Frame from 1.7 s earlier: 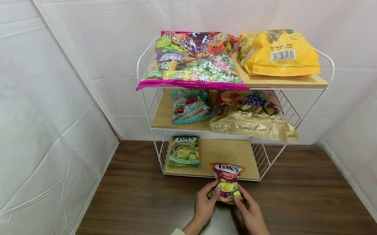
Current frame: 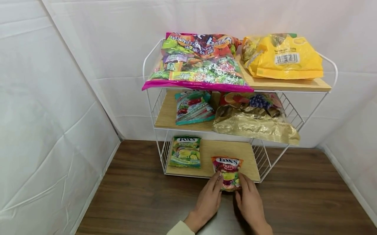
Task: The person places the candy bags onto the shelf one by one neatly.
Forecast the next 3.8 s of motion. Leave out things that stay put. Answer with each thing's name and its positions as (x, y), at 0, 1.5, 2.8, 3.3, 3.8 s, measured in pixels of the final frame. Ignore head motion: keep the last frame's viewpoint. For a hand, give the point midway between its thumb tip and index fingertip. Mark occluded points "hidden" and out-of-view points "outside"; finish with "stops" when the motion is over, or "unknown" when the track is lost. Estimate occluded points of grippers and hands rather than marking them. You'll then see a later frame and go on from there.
red Fox's Fruits candy bag: (228, 174) (227, 170) (227, 164) (227, 163) (227, 160)
left hand: (222, 181) (219, 188) (221, 189) (221, 189) (220, 185)
right hand: (238, 180) (231, 195) (232, 190) (232, 190) (231, 186)

